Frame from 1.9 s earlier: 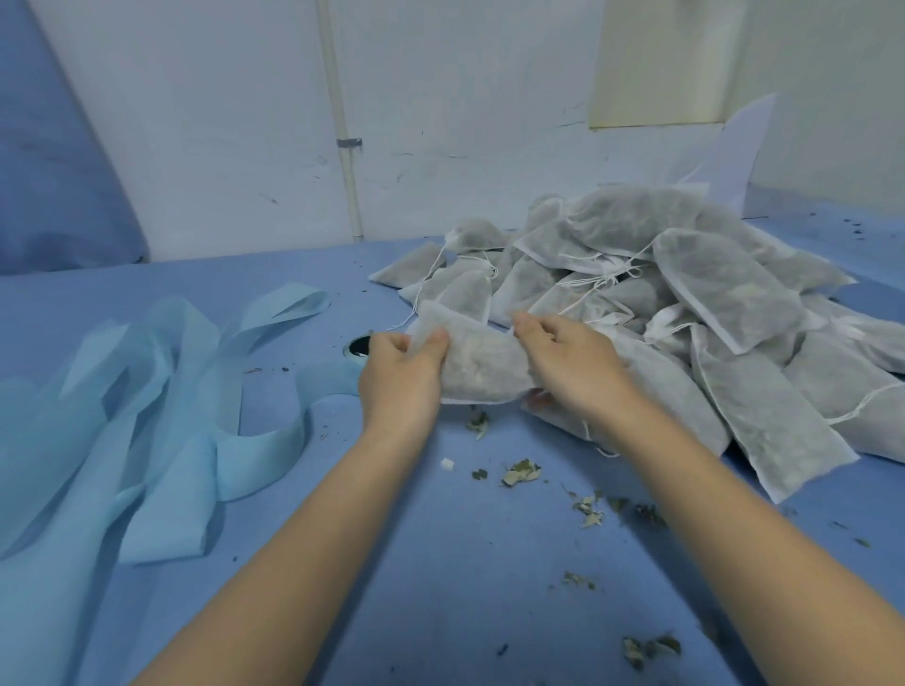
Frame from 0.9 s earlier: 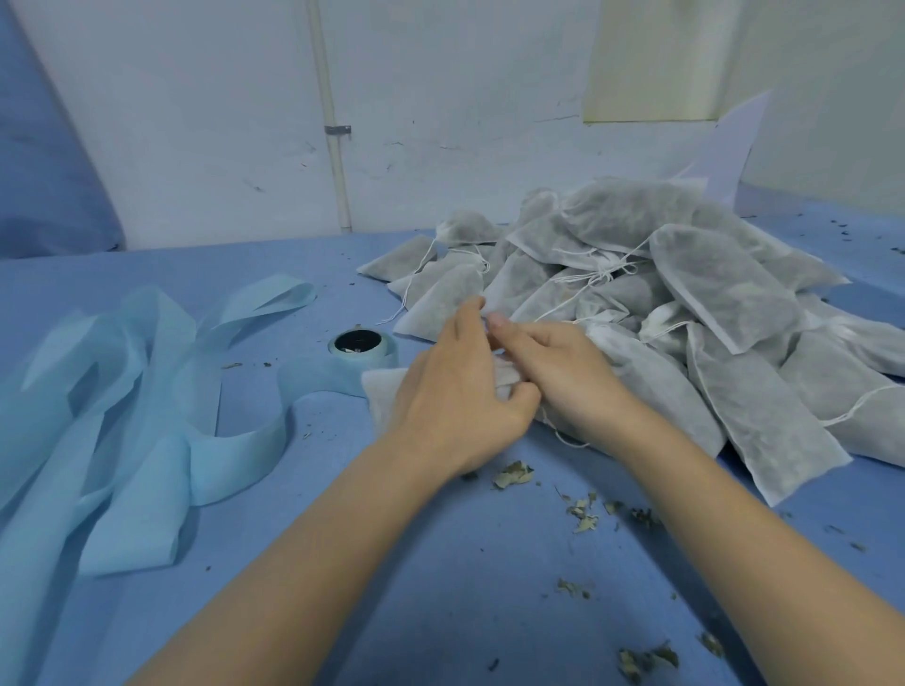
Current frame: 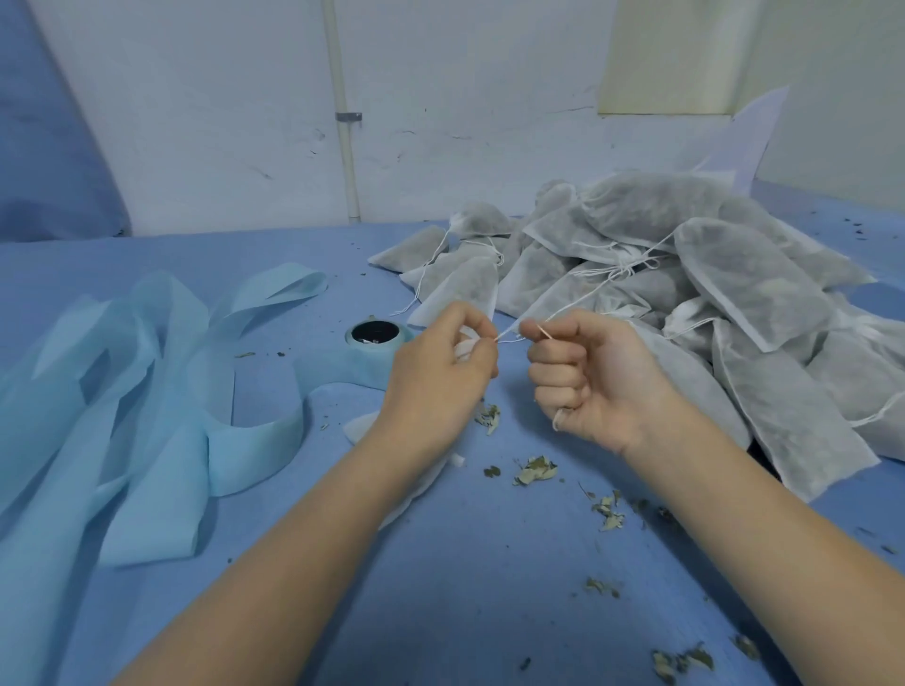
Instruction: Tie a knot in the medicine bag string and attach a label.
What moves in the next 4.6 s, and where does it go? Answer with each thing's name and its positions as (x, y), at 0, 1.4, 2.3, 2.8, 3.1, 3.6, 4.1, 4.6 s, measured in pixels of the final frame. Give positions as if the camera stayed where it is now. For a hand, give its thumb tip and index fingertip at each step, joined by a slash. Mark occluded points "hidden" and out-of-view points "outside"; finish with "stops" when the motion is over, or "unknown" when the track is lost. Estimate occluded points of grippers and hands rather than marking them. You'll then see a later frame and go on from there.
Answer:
white mesh herb bag: (406, 460) (426, 466) (385, 450) (374, 445) (418, 451) (488, 469) (490, 432) (509, 381)
left hand: (485, 342)/(498, 343) (491, 332)/(509, 352) (484, 329)/(492, 334) (486, 332)/(483, 338) (502, 325)/(517, 335) (469, 314)/(477, 323) (467, 306)/(467, 311) (501, 359)/(504, 367)
right hand: (539, 331)/(530, 331) (487, 344)/(522, 358) (508, 342)/(496, 344) (506, 343)/(494, 354) (511, 329)/(497, 342) (491, 326)/(504, 342) (511, 301)/(514, 306) (551, 291)/(554, 292)

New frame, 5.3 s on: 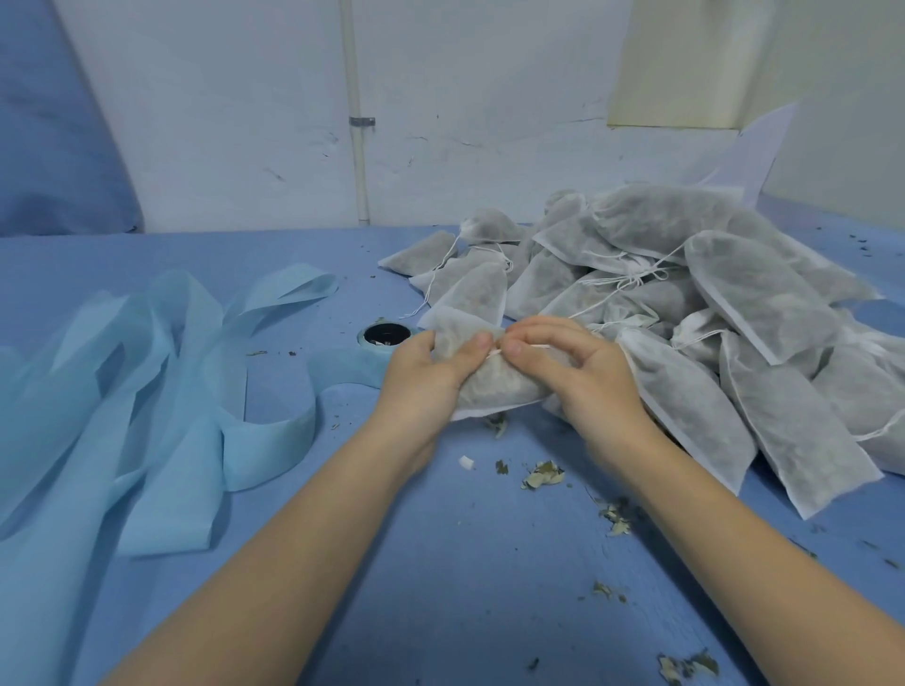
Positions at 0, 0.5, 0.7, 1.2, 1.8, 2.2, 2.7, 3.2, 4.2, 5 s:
white mesh herb bag: (489, 371) (367, 299) (364, 301) (377, 308) (379, 315) (379, 315) (380, 317) (415, 302) (426, 303) hidden
label roll with blue backing strip: (385, 349) (388, 354) (379, 355) (395, 359) (386, 375) (385, 375) (379, 355) stops
small white printed label: hidden hidden hidden (403, 361) (395, 373) (403, 370) (380, 394) (418, 317) (430, 313) hidden
left hand: (484, 336)/(485, 346) (339, 280)/(350, 287) (333, 278)/(340, 289) (343, 276)/(333, 294) (343, 284)/(327, 299) (341, 283)/(324, 300) (345, 283)/(327, 301) (418, 286)/(411, 287) (432, 281)/(426, 292) unknown
right hand: (504, 342)/(499, 334) (405, 366)/(412, 328) (384, 373)/(393, 323) (369, 374)/(376, 331) (397, 374)/(409, 343) (402, 366)/(413, 361) (366, 408)/(387, 401) (414, 317)/(433, 315) (427, 293)/(423, 271) (229, 209)/(228, 246)

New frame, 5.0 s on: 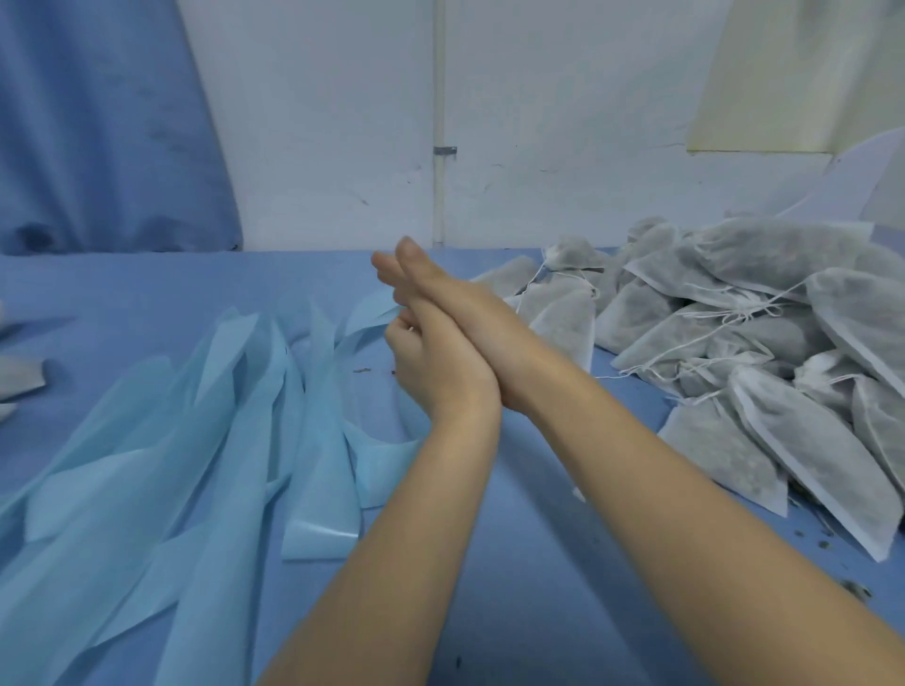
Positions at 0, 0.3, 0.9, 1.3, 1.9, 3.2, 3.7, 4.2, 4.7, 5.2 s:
white mesh herb bag: (725, 450) (725, 450) (795, 487) (667, 455) (654, 429) (605, 508) (610, 511) (590, 504) (607, 510) (574, 487)
right hand: (389, 247)/(368, 276) (526, 287)/(508, 294) (645, 355)/(632, 356) (630, 354)/(618, 385) (626, 363)/(651, 411) (620, 388)/(591, 346) (622, 396)/(581, 350) (605, 380)/(617, 368) (600, 396)/(592, 401) (616, 391)/(629, 410)

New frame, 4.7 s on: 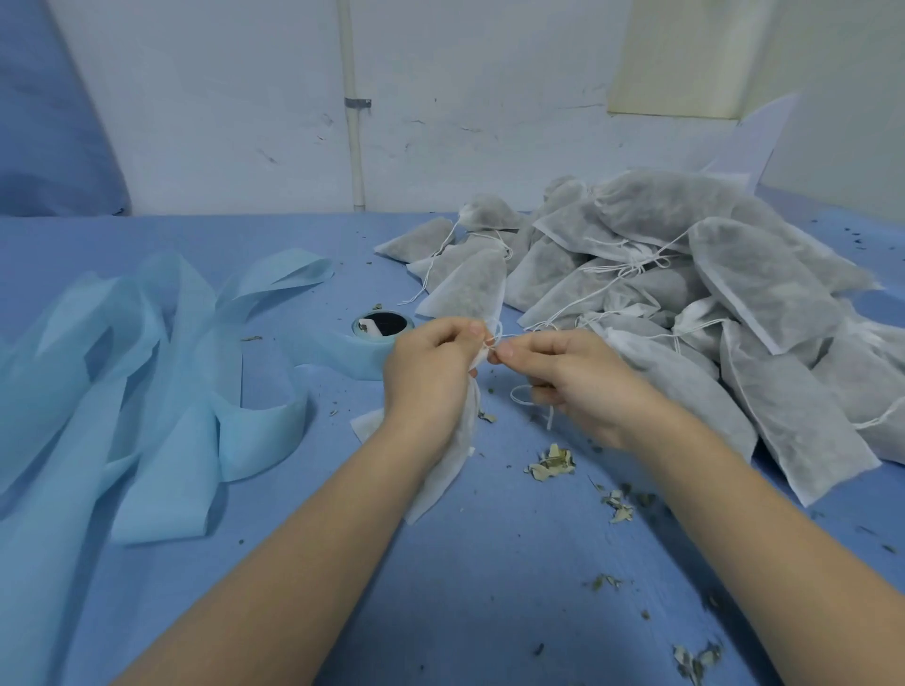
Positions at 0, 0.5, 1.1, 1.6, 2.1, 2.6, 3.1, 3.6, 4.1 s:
white mesh herb bag: (428, 455) (395, 434) (386, 434) (384, 434) (383, 435) (392, 431) (515, 466) (549, 398) (502, 376)
left hand: (475, 323)/(497, 335) (510, 343)/(522, 357) (488, 327)/(496, 350) (487, 333)/(494, 323) (495, 341)/(489, 349) (511, 317)/(521, 328) (451, 279)/(468, 288) (568, 355)/(535, 357) (476, 321)/(488, 340)
right hand: (489, 351)/(480, 356) (504, 344)/(514, 363) (504, 345)/(497, 350) (511, 340)/(509, 348) (510, 342)/(510, 350) (507, 315)/(501, 326) (495, 311)/(499, 318) (608, 296)/(612, 302) (510, 335)/(520, 334)

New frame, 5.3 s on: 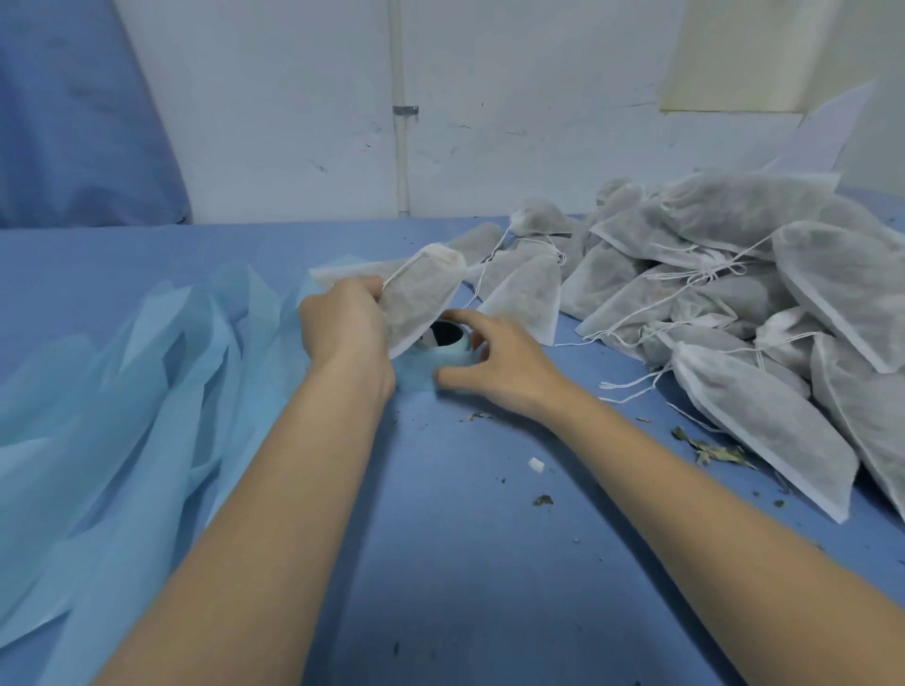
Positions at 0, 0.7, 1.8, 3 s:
white mesh herb bag: (407, 297) (458, 323) (469, 329) (527, 323)
label roll with blue backing strip: (441, 354) (484, 365) (483, 377) hidden
small white printed label: hidden hidden (497, 369) (539, 328)
left hand: (380, 293)/(378, 287) (427, 301)/(417, 307) (435, 311)/(422, 314) (542, 316)/(530, 292)
right hand: (431, 376)/(431, 317) (445, 382)/(458, 326) (497, 362)/(507, 366) (524, 325)/(553, 315)

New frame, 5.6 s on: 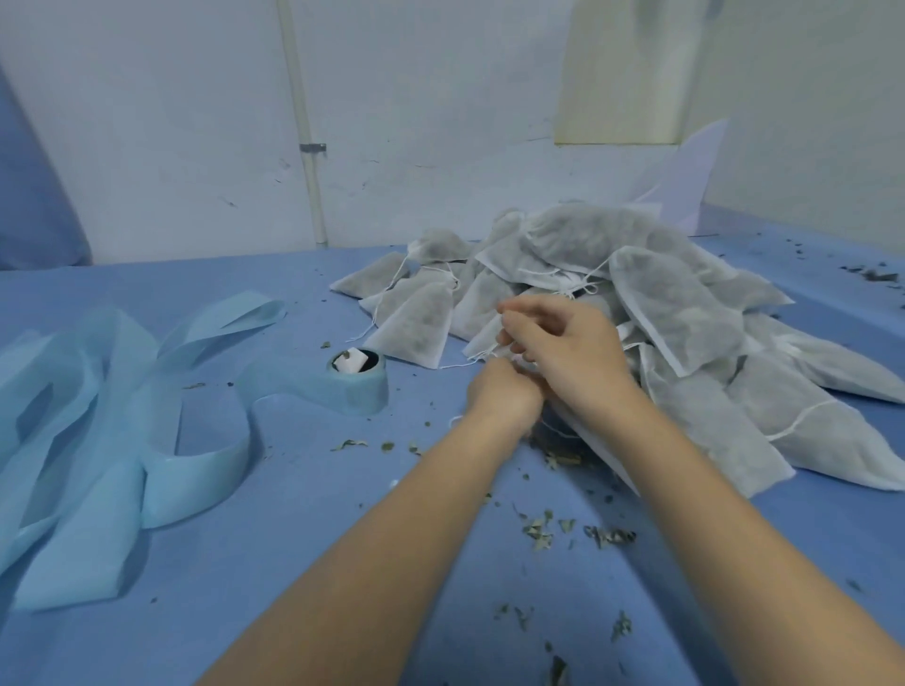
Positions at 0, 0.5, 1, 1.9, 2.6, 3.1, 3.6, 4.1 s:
white mesh herb bag: hidden (424, 439) (395, 457) (396, 488) stops
right hand: (501, 315)/(492, 312) (468, 319)/(474, 370) (452, 345)/(457, 372) (462, 375)/(429, 335) (447, 381)/(418, 335) (445, 390)/(430, 367) (443, 386)/(438, 401) (451, 395)/(474, 413)

